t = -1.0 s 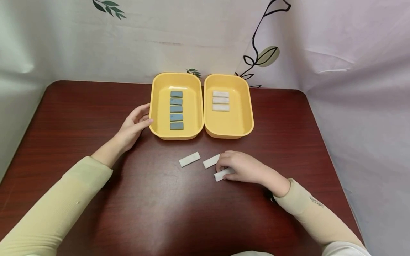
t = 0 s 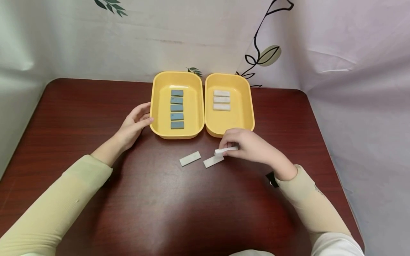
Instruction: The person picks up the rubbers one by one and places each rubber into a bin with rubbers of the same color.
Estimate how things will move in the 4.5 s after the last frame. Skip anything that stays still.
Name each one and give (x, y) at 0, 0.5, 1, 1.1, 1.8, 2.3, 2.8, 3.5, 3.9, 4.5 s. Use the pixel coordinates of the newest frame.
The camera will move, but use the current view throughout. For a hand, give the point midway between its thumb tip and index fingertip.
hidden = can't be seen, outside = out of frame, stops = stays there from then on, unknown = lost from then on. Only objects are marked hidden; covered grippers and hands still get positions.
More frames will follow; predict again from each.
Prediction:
white rectangular rubber: (225, 151) (226, 133) (228, 123) (228, 123) (224, 118) (223, 117) stops
right hand: (219, 154) (221, 134) (222, 122) (222, 121) (219, 116) (218, 115) (217, 113) stops

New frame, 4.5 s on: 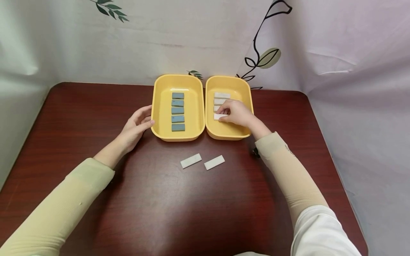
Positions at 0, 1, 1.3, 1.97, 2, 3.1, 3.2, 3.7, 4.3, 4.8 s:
right hand: (215, 116) (220, 112) (219, 118) (215, 137) (215, 139) (208, 158) (208, 159) (208, 164) stops

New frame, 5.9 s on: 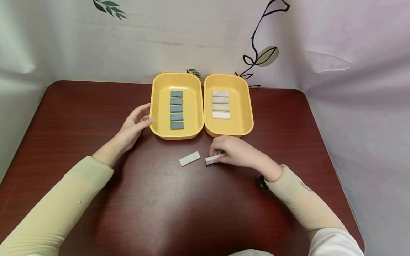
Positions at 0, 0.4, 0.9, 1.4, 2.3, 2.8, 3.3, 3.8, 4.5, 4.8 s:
off-white rectangular rubber: (215, 159) (217, 145) (217, 134) (222, 126) (220, 123) stops
right hand: (211, 160) (211, 147) (213, 134) (219, 125) stops

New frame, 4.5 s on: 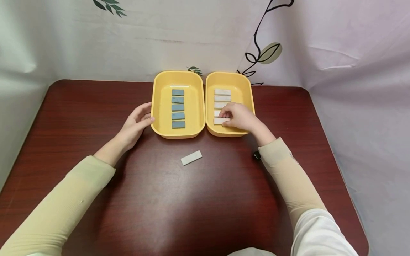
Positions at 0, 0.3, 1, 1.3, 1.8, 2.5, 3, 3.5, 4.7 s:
right hand: (219, 122) (219, 122) (218, 120) (218, 116) (211, 121) (196, 143) (192, 153) (190, 157) (191, 159)

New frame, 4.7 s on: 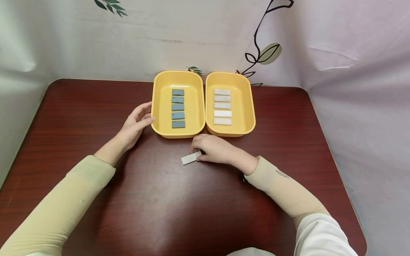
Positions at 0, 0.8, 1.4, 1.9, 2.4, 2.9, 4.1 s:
off-white rectangular rubber: (192, 158) (192, 160) (193, 157) (197, 148) (210, 132) (223, 124) (224, 127)
right hand: (191, 158) (191, 161) (192, 157) (197, 148) (210, 133) (224, 123) (225, 126)

